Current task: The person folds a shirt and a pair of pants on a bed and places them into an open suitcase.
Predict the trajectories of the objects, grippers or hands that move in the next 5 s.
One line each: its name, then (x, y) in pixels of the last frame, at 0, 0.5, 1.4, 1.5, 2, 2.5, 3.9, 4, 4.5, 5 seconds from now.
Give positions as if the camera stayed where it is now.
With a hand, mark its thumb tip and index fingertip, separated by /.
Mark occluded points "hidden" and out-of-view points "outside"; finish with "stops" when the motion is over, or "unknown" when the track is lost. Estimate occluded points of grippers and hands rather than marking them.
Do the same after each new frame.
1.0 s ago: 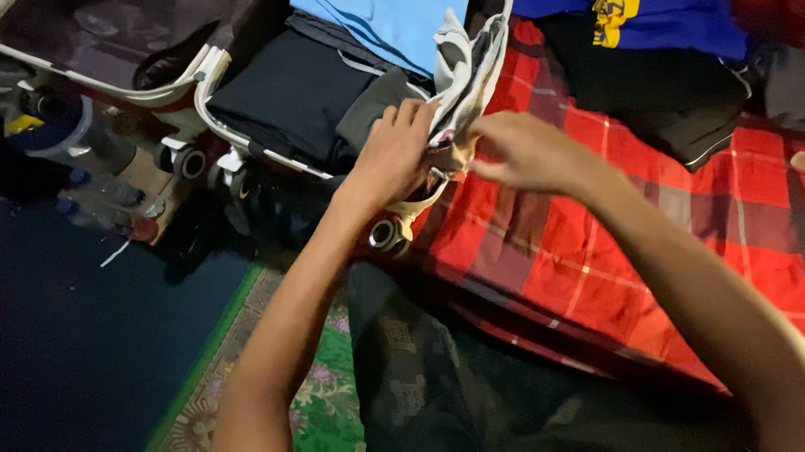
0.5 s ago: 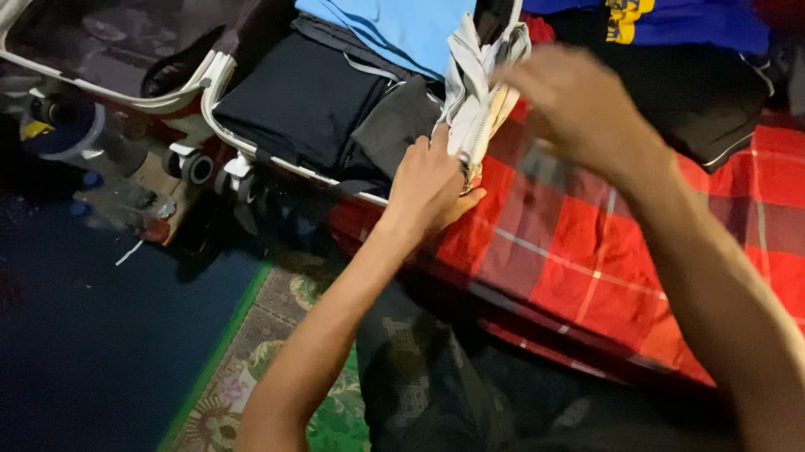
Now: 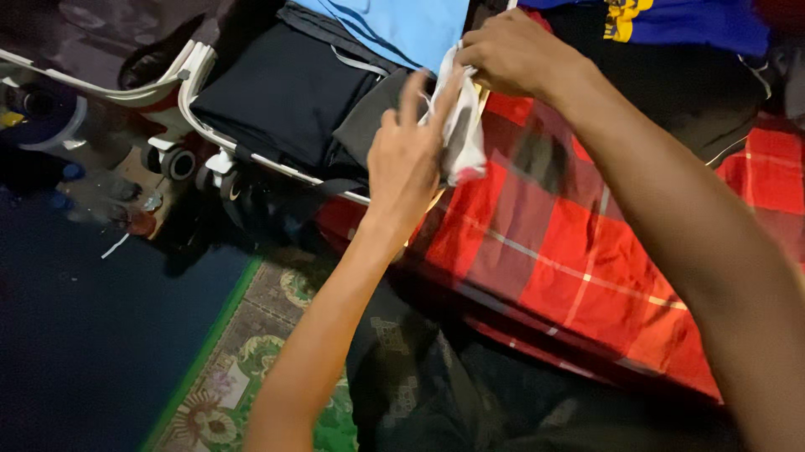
white and grey folded garments: (460, 116) (453, 121) (459, 110) (462, 107) (470, 113) (462, 114) (464, 107) (467, 102) (461, 93) (467, 122)
dark grey folded garment: (370, 119) (370, 119) (370, 119) (370, 119) (370, 119) (370, 119) (394, 122) (395, 121) (387, 106) (380, 128)
left hand: (446, 148)/(448, 100) (454, 159)/(443, 138) (436, 150)/(430, 139) (436, 148)/(434, 137) (442, 178)/(437, 166) (441, 183)/(439, 177) (372, 138)/(376, 101) (372, 137)/(376, 99) (409, 148)/(405, 121) (469, 217)/(459, 154)
right hand: (481, 80)/(462, 66) (467, 106)/(458, 95) (456, 187)/(447, 153) (444, 184)/(446, 154) (457, 192)/(449, 171) (495, 103)/(467, 71) (472, 155)/(425, 158) (463, 161)/(429, 162) (445, 164)/(422, 150) (487, 140)/(499, 115)

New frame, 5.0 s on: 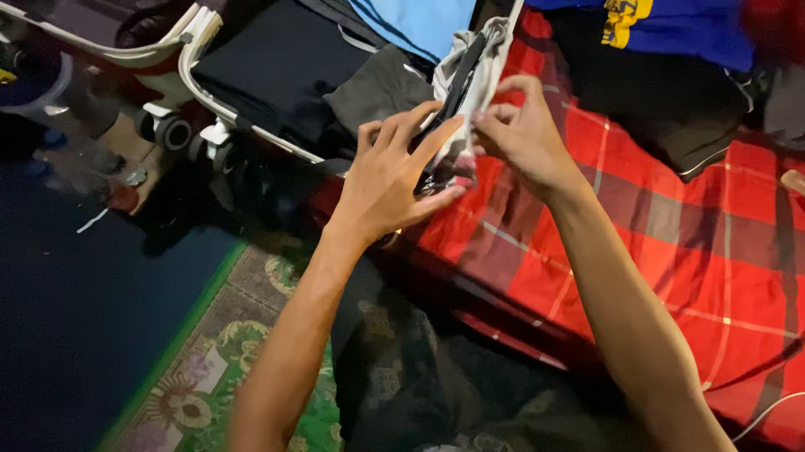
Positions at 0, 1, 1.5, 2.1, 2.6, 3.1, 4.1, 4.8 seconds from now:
white and grey folded garments: (463, 98) (452, 93) (457, 83) (455, 87) (455, 85) (458, 90) (413, 109) (413, 109)
left hand: (459, 189)/(454, 123) (411, 141)/(403, 137) (434, 157)/(420, 144) (436, 152)/(422, 145) (442, 151)/(436, 114) (446, 150)/(439, 116) (648, 215)/(666, 191) (689, 194)/(750, 160)
right hand: (481, 120)/(494, 98) (464, 162)/(433, 135) (468, 138)/(439, 120) (449, 107)/(463, 58) (444, 104)/(449, 72) (456, 152)/(447, 116) (672, 225)/(689, 199) (708, 199)/(769, 172)

